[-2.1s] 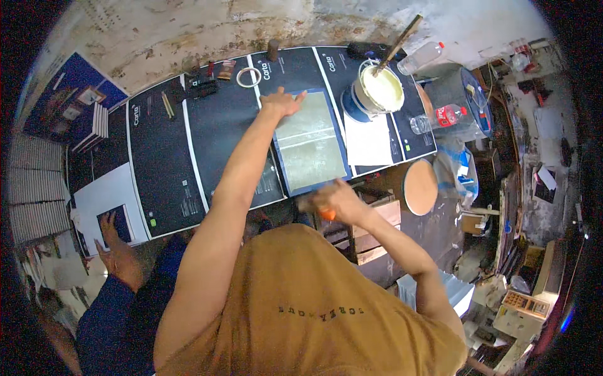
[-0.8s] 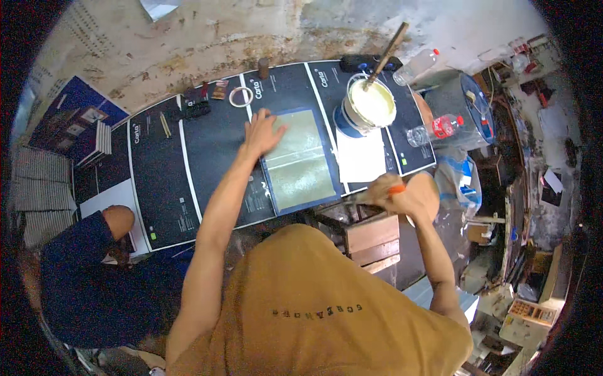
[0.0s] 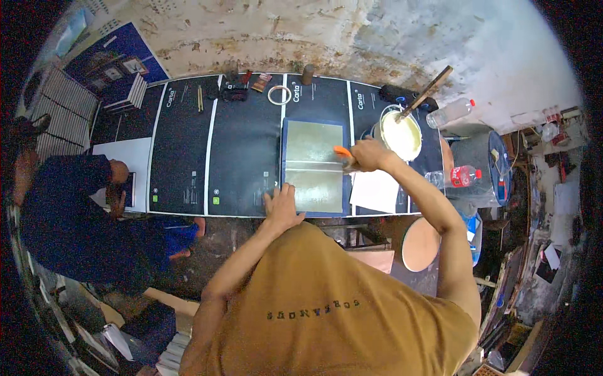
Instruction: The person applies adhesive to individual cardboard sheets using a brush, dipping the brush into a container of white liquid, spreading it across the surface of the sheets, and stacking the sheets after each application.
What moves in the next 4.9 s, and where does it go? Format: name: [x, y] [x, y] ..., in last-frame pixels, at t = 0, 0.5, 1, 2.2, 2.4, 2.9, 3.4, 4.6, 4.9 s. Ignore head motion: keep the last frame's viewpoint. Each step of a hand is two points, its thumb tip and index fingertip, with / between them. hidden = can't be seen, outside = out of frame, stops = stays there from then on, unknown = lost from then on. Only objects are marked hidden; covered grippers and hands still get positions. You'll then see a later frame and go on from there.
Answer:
paintbrush with orange-tipped handle: [348, 160] [352, 155] [350, 157] [401, 250] [418, 246] [384, 145] [332, 116] [357, 184] [397, 234]
left hand: [301, 214]/[291, 189] [302, 214]/[291, 188] [301, 214]/[291, 190] [300, 195]/[286, 174] [291, 157]/[274, 140] [297, 196]/[288, 174] [297, 216]/[290, 195] [299, 214]/[292, 194] [299, 203]/[288, 183]
right hand: [345, 169]/[353, 160] [345, 165]/[353, 156] [338, 155]/[341, 151] [403, 247]/[405, 247] [423, 249]/[422, 243] [369, 141]/[373, 139] [322, 117]/[323, 113] [348, 183]/[351, 181] [395, 233]/[398, 233]

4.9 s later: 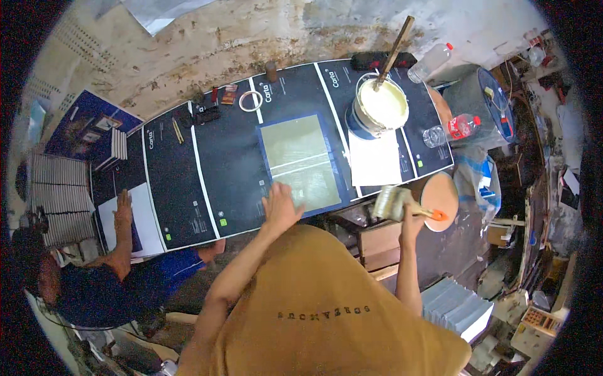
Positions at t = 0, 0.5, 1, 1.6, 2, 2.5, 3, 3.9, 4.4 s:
paintbrush with orange-tipped handle: [405, 207] [389, 247] [399, 170] [377, 154] stops
blue-edged cardboard sheet: [301, 164] [296, 166] [204, 201] stops
left hand: [300, 204]/[283, 187] [262, 171]/[259, 169] [184, 208]/[181, 210] [209, 223]/[199, 226] [219, 258]/[212, 263] [225, 269]/[214, 275] [163, 201]/[149, 208] [237, 274]/[224, 282] [253, 194]/[238, 185]
right hand: [405, 204]/[409, 202] [397, 244]/[398, 242] [393, 168]/[394, 170] [374, 159]/[382, 150] [416, 87]/[418, 89] [389, 61]/[392, 57] [384, 59]/[386, 56] [420, 99]/[421, 97] [374, 156]/[379, 155]

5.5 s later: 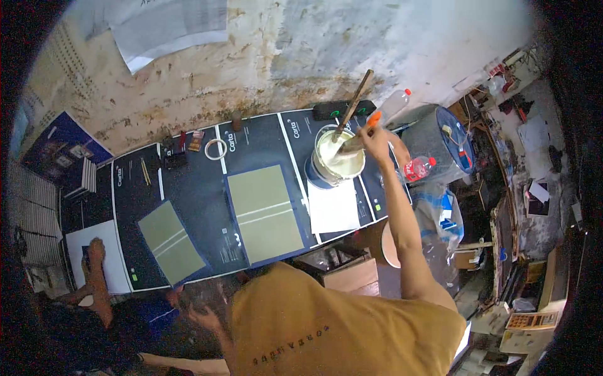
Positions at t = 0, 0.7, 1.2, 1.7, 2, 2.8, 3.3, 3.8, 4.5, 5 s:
paintbrush with orange-tipped handle: [356, 139] [317, 145] [337, 187] [381, 202] [342, 218] [328, 233] [319, 221] [264, 191] [292, 152] [255, 170]
left hand: [202, 302]/[190, 303] [258, 260]/[240, 235] [262, 267]/[245, 237] [260, 267]/[245, 236] [260, 269]/[243, 236] [259, 267]/[243, 235] [258, 267]/[243, 235] [259, 266]/[242, 234] [257, 268]/[241, 236] [254, 267]/[239, 236]
right hand: [356, 130]/[361, 134] [312, 141]/[318, 127] [344, 182]/[345, 176] [384, 196]/[386, 195] [339, 212]/[341, 211] [318, 226]/[324, 231] [305, 219]/[310, 221] [260, 194]/[264, 187] [283, 162]/[289, 155] [253, 168]/[256, 164]

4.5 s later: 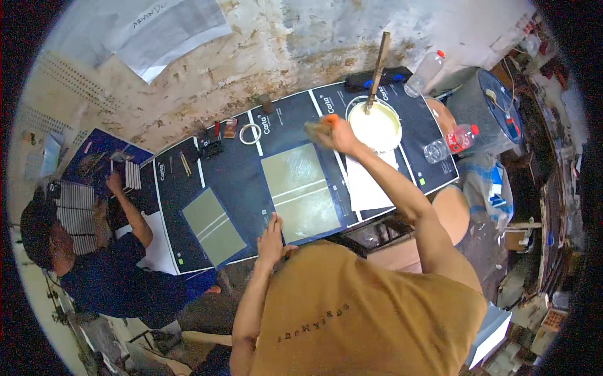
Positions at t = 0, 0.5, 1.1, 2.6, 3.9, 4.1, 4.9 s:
paintbrush with orange-tipped handle: [322, 130] [286, 152] [247, 132] [353, 191] [374, 203] [347, 201] [310, 121]
right hand: [314, 140]/[321, 133] [284, 150]/[287, 145] [254, 144]/[261, 136] [342, 186]/[351, 196] [361, 200]/[366, 201] [341, 196]/[346, 199] [304, 130]/[313, 126]

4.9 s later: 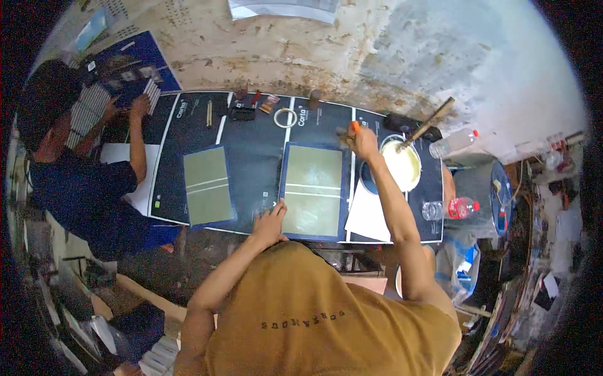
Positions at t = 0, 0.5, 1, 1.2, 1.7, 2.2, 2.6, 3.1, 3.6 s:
paintbrush with orange-tipped handle: [350, 134] [297, 109] [303, 176] [285, 196] [297, 178] [282, 210] [287, 223] [279, 238] [287, 246]
left hand: [285, 240]/[284, 206] [284, 231]/[283, 206] [327, 142]/[311, 147] [328, 146]/[309, 149] [330, 146]/[311, 148] [329, 149]/[315, 148] [330, 153]/[320, 148] stops
right hand: [340, 139]/[350, 140] [295, 120]/[300, 114] [303, 186]/[298, 175] [290, 196]/[283, 187] [291, 186]/[289, 176] [288, 220]/[284, 208] [291, 230]/[288, 220] [283, 243]/[279, 228] [289, 251]/[285, 235]

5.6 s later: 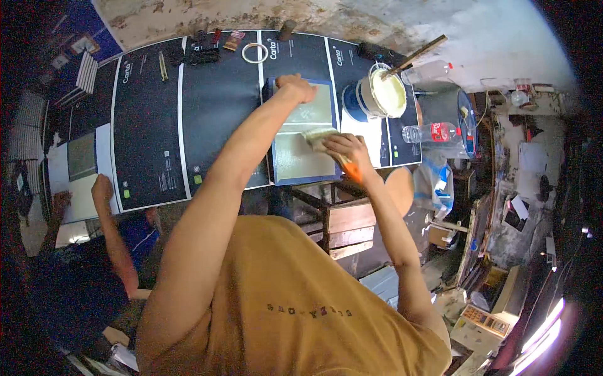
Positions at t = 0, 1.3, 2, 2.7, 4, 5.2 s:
paintbrush with orange-tipped handle: [332, 150] [376, 185] [353, 127] [326, 61] [335, 123] [344, 134]
left hand: [319, 89]/[302, 87] [289, 179]/[283, 162] [290, 175]/[279, 164] [295, 181]/[280, 161] stops
right hand: [331, 164]/[324, 155] [373, 178]/[373, 180] [348, 124]/[347, 125] [322, 65]/[326, 67] [333, 129]/[341, 123] [345, 133]/[347, 135]

